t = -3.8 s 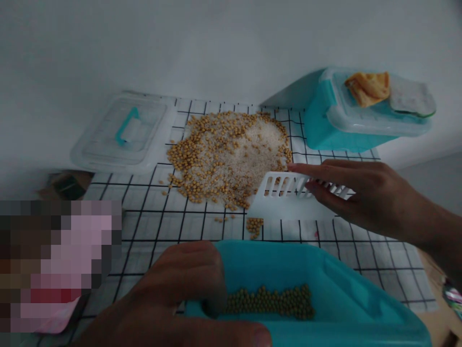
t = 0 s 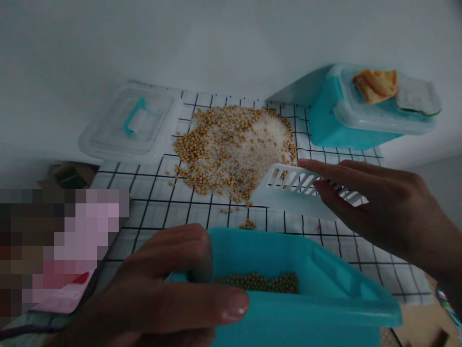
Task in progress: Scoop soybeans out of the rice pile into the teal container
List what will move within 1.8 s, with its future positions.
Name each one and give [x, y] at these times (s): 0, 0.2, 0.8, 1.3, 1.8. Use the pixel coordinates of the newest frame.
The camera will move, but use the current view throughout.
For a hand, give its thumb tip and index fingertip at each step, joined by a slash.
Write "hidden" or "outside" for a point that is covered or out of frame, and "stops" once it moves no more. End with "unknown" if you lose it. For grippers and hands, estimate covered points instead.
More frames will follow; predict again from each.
white slotted plastic scraper: [306, 191] [308, 191] [289, 204] [297, 210] [278, 193]
open teal container: [280, 289] [275, 290] [277, 282] [276, 281] [253, 286]
left hand: outside/[257, 326] outside/[233, 312] [192, 334]/[230, 305] [196, 332]/[231, 308] outside/[197, 308]
right hand: [327, 189]/[305, 162] [327, 192]/[307, 163] [306, 197]/[285, 175] [316, 201]/[294, 173] [298, 191]/[273, 164]

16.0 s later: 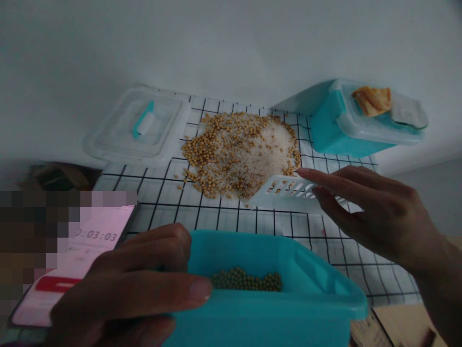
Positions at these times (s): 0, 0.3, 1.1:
left hand: [162, 319]/[199, 294] [167, 331]/[195, 302] [160, 318]/[199, 296]

